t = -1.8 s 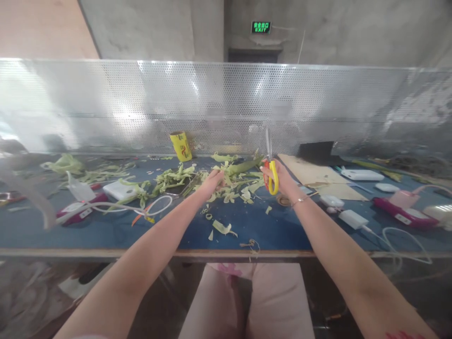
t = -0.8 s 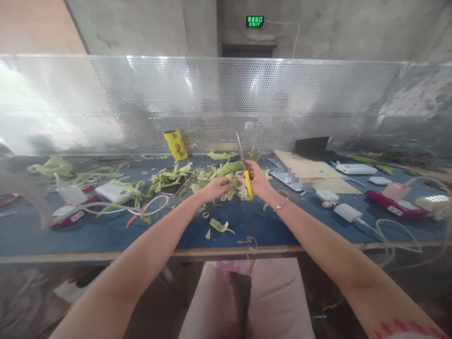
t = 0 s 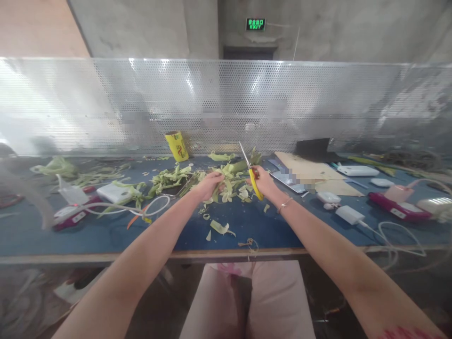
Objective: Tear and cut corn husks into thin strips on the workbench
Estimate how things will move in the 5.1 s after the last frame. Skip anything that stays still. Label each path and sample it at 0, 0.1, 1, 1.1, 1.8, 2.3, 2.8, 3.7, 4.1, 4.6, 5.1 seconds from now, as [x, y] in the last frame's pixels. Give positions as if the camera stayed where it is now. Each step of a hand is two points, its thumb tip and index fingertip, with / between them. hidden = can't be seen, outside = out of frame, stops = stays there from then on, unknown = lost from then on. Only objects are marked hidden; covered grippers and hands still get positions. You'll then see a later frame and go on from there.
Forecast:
small pale green corn husk strip: [221, 185] [220, 181] [217, 175] [218, 175] [221, 176] [222, 176] [223, 178] [220, 173] stops
left hand: [228, 177]/[220, 179] [226, 175]/[219, 177] [223, 177]/[216, 173] [223, 177]/[217, 174] [225, 179]/[218, 175] [227, 178]/[219, 177] [226, 179]/[218, 177] [224, 171]/[220, 174] [221, 170]/[216, 175] [218, 169]/[212, 175] [219, 174]/[214, 174]
right hand: [245, 179]/[249, 170] [245, 179]/[249, 172] [255, 181]/[250, 169] [256, 181]/[249, 168] [256, 179]/[250, 167] [258, 179]/[250, 167] [258, 179]/[251, 168] [259, 177]/[255, 168] [255, 180]/[252, 171] [254, 182]/[251, 173] [257, 179]/[251, 167]

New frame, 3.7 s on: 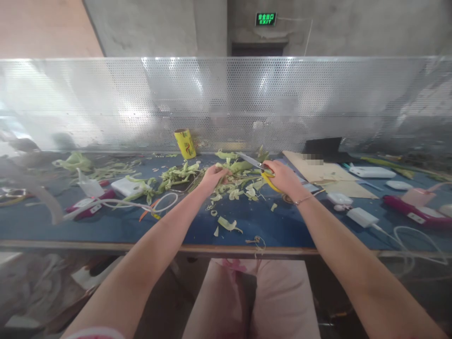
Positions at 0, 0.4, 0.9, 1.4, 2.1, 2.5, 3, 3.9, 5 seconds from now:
scissors with yellow and red handles: [266, 171] [262, 173] [260, 175] [260, 173] [260, 172] [260, 174] [261, 175] [258, 178] [256, 178]
small pale green corn husk strip: [227, 170] [225, 168] [222, 167] [225, 169] [227, 170] [228, 170] [228, 170] [219, 167] [221, 169]
left hand: [231, 168]/[226, 171] [228, 167]/[223, 172] [225, 166]/[218, 172] [225, 171]/[221, 171] [227, 173]/[225, 171] [227, 173]/[225, 171] [227, 173]/[224, 171] [222, 165]/[216, 167] [224, 171]/[221, 170]
right hand: [266, 175]/[262, 166] [261, 178]/[259, 169] [260, 180]/[258, 171] [264, 177]/[258, 165] [266, 175]/[259, 165] [263, 176]/[259, 167] [264, 178]/[259, 169] [258, 181]/[255, 171] [257, 182]/[255, 172]

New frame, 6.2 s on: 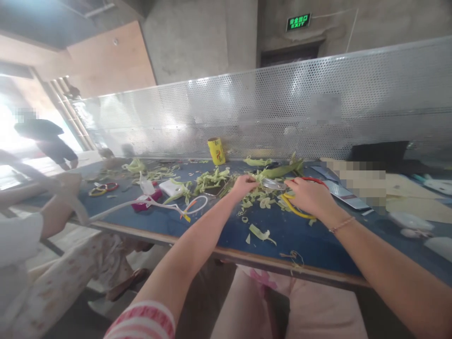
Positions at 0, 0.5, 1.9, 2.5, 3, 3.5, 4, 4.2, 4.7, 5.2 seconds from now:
scissors with yellow and red handles: [288, 192] [288, 193] [288, 200] [288, 201] [288, 201] [286, 200] [287, 195] [289, 184] [280, 187] [282, 186]
small pale green corn husk strip: [256, 180] [257, 181] [256, 176] [273, 183] [271, 185] [257, 176] [250, 173] stops
left hand: [259, 184]/[254, 185] [260, 185]/[255, 186] [254, 178]/[257, 176] [265, 185]/[269, 185] [273, 188]/[266, 178] [259, 177]/[256, 174] unknown
right hand: [291, 194]/[286, 183] [293, 195]/[287, 186] [285, 190]/[281, 183] [278, 186]/[279, 182] [281, 184]/[280, 185] [290, 205]/[295, 206] [283, 197]/[292, 200] [286, 190]/[293, 188] [279, 194]/[287, 187] [283, 192]/[289, 184]

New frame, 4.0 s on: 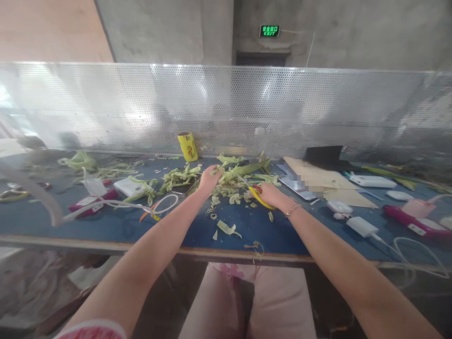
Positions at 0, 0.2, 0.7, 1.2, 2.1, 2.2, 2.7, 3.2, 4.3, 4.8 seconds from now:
scissors with yellow and red handles: [255, 192] [257, 182] [248, 185] [250, 183] [249, 183] [249, 183] [250, 184] [255, 182] [255, 201] [255, 201]
small pale green corn husk strip: [222, 172] [220, 171] [220, 172] [221, 171] [221, 173] [221, 173] [221, 173] [222, 172] [242, 188] [247, 188]
right hand: [252, 194]/[260, 196] [254, 187]/[261, 185] [248, 191]/[255, 184] [251, 189]/[257, 182] [253, 189]/[257, 184] [253, 189]/[257, 185] [253, 188]/[259, 187] [255, 186]/[261, 184] [245, 188]/[245, 189] [249, 190]/[249, 193]

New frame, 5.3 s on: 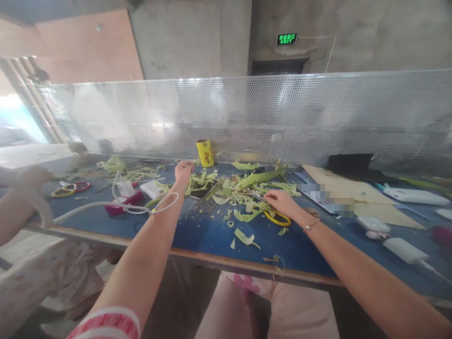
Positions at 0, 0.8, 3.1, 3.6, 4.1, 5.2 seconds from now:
small pale green corn husk strip: [262, 195] [257, 187] hidden hidden [289, 171] [267, 185]
right hand: [266, 198]/[265, 201] [261, 191]/[261, 181] unknown

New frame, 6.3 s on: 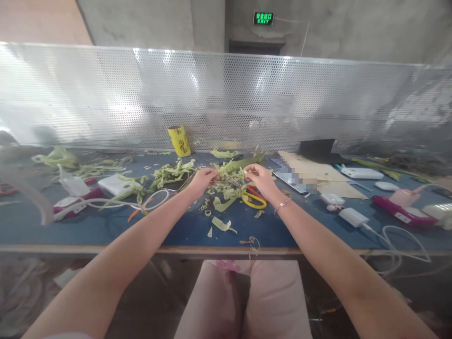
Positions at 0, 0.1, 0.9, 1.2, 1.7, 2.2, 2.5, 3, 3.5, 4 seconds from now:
left hand: [221, 171]/[218, 176] [223, 170]/[221, 175] [229, 179]/[225, 181] [227, 179]/[223, 181] [226, 182]/[222, 180] [226, 183]/[225, 181] [231, 184]/[228, 187] [232, 186]/[229, 188] stops

